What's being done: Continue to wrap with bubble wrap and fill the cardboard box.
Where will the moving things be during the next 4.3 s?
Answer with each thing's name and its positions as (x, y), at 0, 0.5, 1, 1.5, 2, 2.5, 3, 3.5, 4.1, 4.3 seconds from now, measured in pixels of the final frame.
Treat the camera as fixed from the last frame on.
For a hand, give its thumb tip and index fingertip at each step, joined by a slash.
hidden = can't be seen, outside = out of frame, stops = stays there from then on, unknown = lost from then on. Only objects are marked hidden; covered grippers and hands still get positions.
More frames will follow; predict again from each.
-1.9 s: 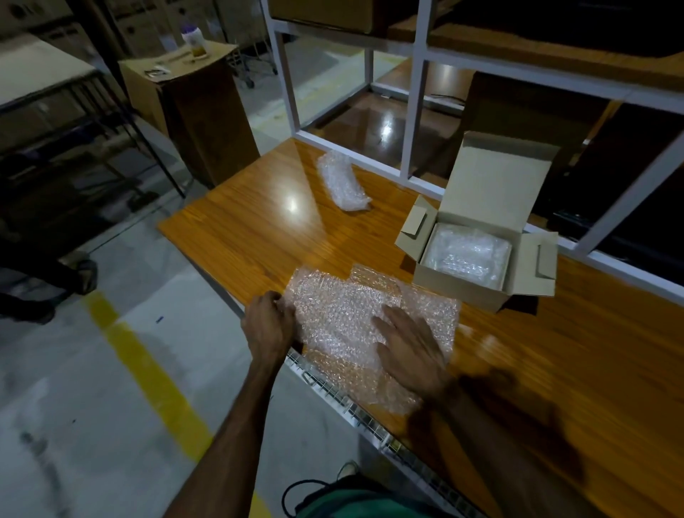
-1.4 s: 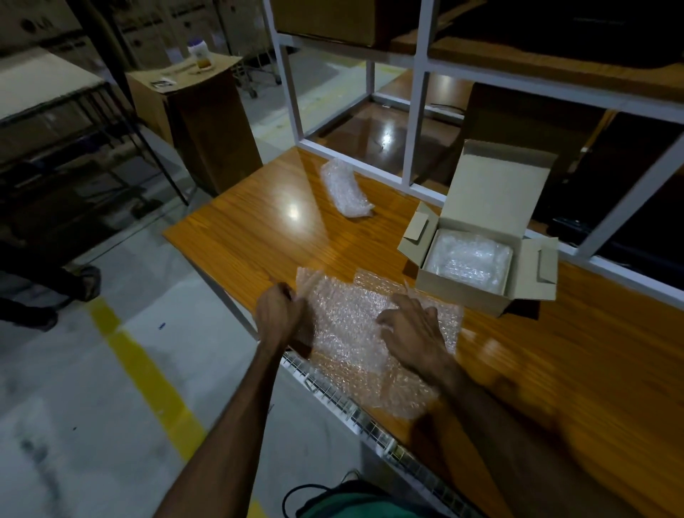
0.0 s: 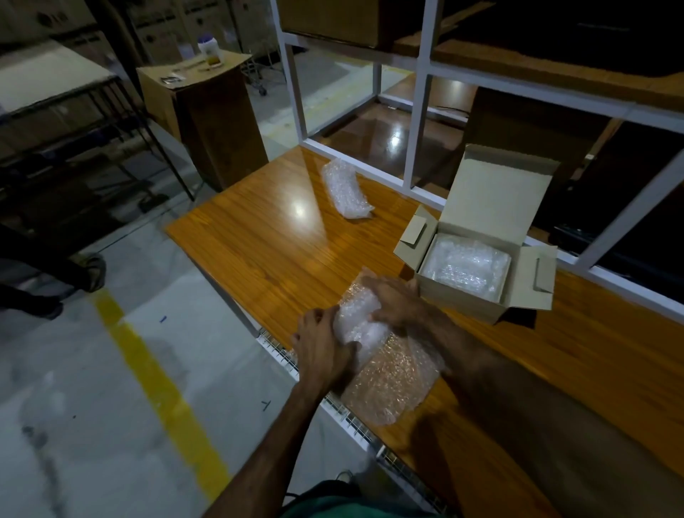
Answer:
clear bubble wrap sheet: (360, 320) (370, 296) (438, 279) (471, 260) (470, 265) (471, 269) (469, 268) (469, 270) (470, 266) (475, 268)
left hand: (357, 342)/(338, 310) (343, 302)/(348, 289) (417, 262)/(397, 249) (445, 248)/(451, 242) (455, 261)/(466, 241) (453, 263)/(450, 246) (451, 261)/(450, 243) (449, 266)/(452, 247) (446, 254)/(447, 243) (459, 274)/(456, 257)
right hand: (368, 318)/(361, 283) (378, 295)/(383, 288) (466, 278)/(487, 278) (506, 263)/(505, 247) (492, 260)/(493, 244) (484, 260)/(485, 249) (487, 260)/(486, 248) (500, 258)/(486, 243) (497, 248)/(490, 250) (494, 266)/(484, 256)

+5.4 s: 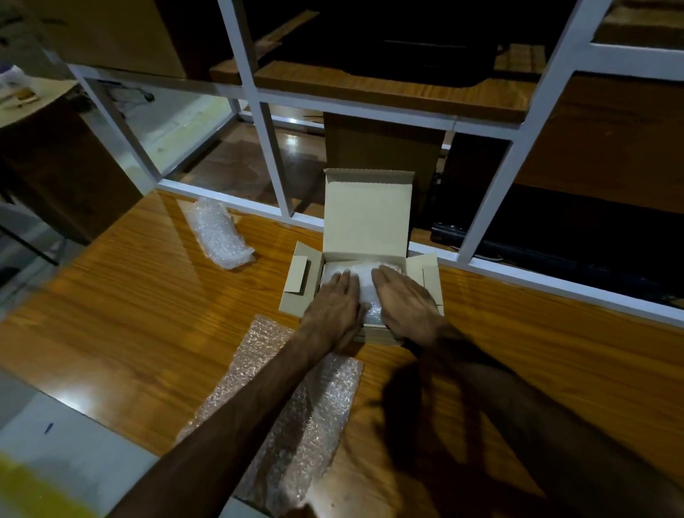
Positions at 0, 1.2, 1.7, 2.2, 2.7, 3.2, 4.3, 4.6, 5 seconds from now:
clear bubble wrap sheet: (220, 234) (220, 234) (220, 234) (220, 234) (220, 234) (220, 234) (213, 230) (222, 254) (247, 340)
left hand: (367, 301)/(352, 273) (362, 296)/(347, 285) (361, 297)/(345, 290) (340, 300)/(331, 278) (336, 307)/(331, 279) (336, 302)/(331, 283) (233, 264)/(231, 256) (205, 272)/(207, 271) (219, 362)/(218, 374)
right hand: (383, 299)/(376, 266) (382, 291)/(372, 278) (376, 291)/(371, 269) (355, 292)/(358, 271) (378, 295)/(377, 277) (383, 289)/(379, 281) (292, 320)/(287, 306) (280, 320)/(276, 303) (244, 328)/(278, 314)

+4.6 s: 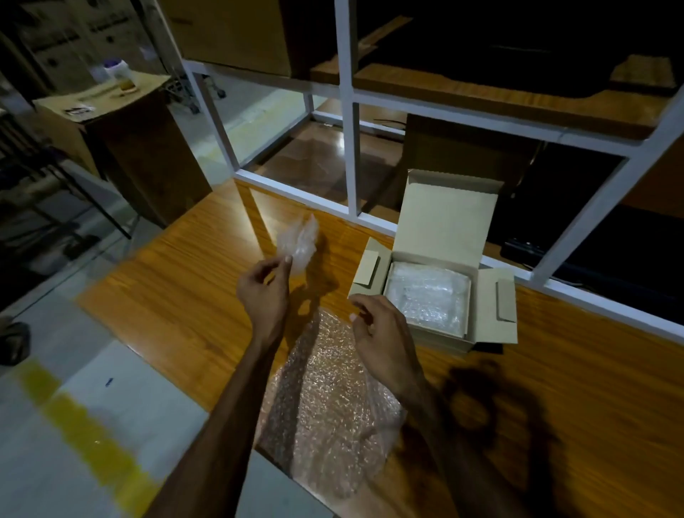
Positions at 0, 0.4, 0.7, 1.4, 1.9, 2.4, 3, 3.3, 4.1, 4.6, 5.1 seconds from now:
clear bubble wrap sheet: (297, 244) (314, 338) (307, 368) (317, 394) (334, 394) (342, 413) (366, 435) (378, 408) (384, 432) (387, 447) (423, 415)
left hand: (286, 258)/(286, 258) (295, 344)/(294, 355) (285, 385)/(268, 378) (276, 412)/(269, 393) (309, 403)/(285, 393) (298, 404)/(298, 401) (332, 405)/(319, 396) (396, 419)/(399, 404) (369, 441)/(341, 434) (342, 425)/(343, 424) (373, 399)/(342, 375)
right hand: (352, 313)/(348, 296) (324, 315)/(350, 307) (326, 374)/(361, 337) (336, 365)/(365, 361) (362, 399)/(361, 385) (395, 379)/(389, 372) (392, 403)/(394, 389) (405, 413)/(399, 402) (366, 391)/(334, 369) (388, 386)/(385, 383) (444, 375)/(475, 354)

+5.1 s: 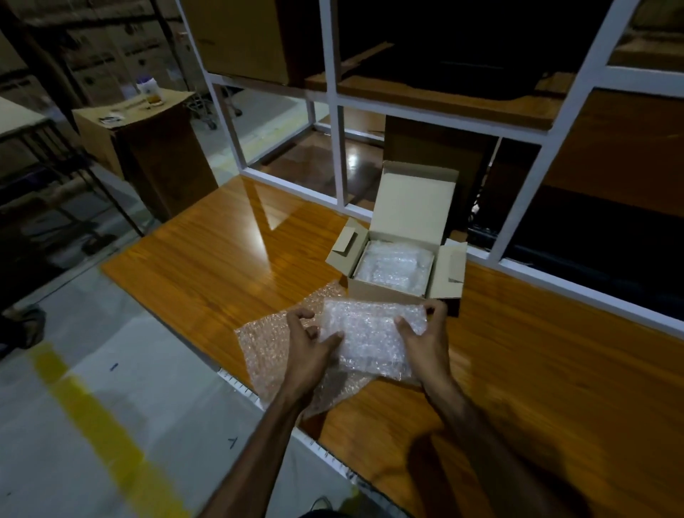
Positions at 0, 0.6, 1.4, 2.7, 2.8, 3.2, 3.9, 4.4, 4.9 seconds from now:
clear bubble wrap sheet: (372, 337) (369, 336) (389, 278) (394, 265) stops
left hand: (337, 333)/(313, 314) (351, 350)/(344, 315) (362, 285)/(366, 261) (374, 282)/(376, 253) (374, 283)/(377, 253) (379, 284)/(375, 250) (384, 298)/(374, 297) (381, 304)/(369, 286) (383, 306)/(365, 301)
right hand: (397, 318)/(422, 300) (387, 348)/(387, 317) (405, 296)/(422, 264) (400, 289)/(413, 266) (400, 288)/(411, 267) (398, 287)/(410, 267) (421, 290)/(412, 284) (414, 303)/(402, 288) (415, 297)/(408, 302)

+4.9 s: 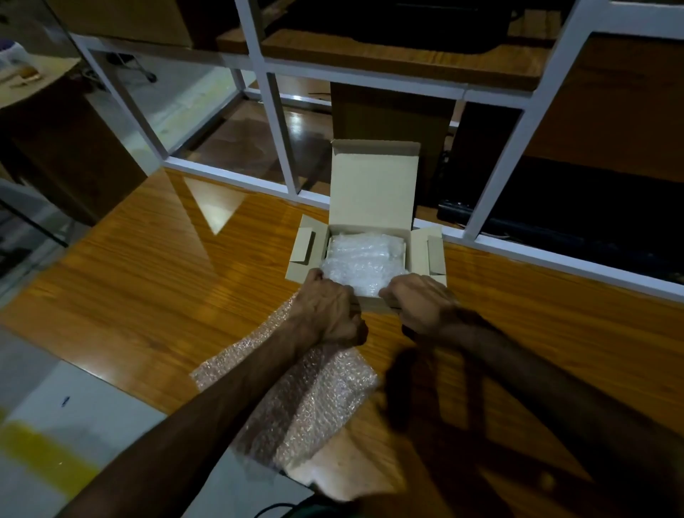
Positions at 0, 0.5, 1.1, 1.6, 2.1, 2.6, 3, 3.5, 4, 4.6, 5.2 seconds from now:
left hand: (362, 318)/(340, 313) (355, 277)/(360, 259) (360, 303)/(356, 293) (365, 304)/(351, 305) (354, 310)/(348, 292) (357, 316)/(338, 310) (350, 323)/(343, 288) (354, 320)/(338, 310) (350, 326)/(342, 300) (377, 322)/(368, 307) (377, 317)/(340, 294)
right hand: (396, 301)/(389, 308) (394, 285)/(387, 259) (395, 300)/(384, 292) (398, 301)/(392, 303) (395, 301)/(383, 285) (404, 312)/(389, 298) (404, 310)/(393, 305) unknown

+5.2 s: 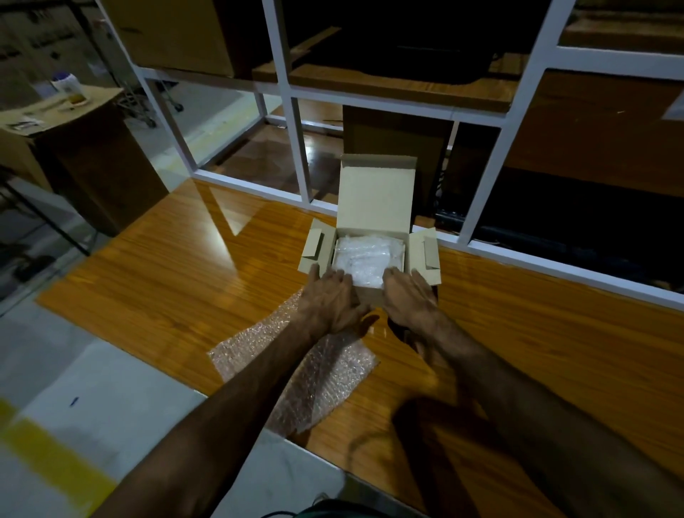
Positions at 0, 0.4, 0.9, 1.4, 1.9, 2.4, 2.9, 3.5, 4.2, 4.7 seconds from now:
clear bubble wrap sheet: (307, 363) (307, 363) (287, 354) (286, 362) (286, 362) (287, 359) (289, 358) (291, 352) (309, 357) (313, 360)
left hand: (377, 301)/(345, 285) (375, 309)/(350, 279) (334, 387)/(327, 367) (281, 413)/(258, 403) (249, 414)/(247, 402) (251, 428)/(250, 393) (238, 410)/(247, 400) (231, 377)/(238, 391) (249, 366)/(240, 383) (251, 368)/(245, 378)
right hand: (382, 297)/(388, 279) (386, 293)/(392, 265) (370, 344)/(360, 338) (345, 362)/(351, 334) (345, 360)/(354, 364) (337, 355)/(352, 329) (360, 353)/(344, 352) (336, 324)/(336, 327) (352, 347)/(362, 315) (349, 344)/(357, 348)

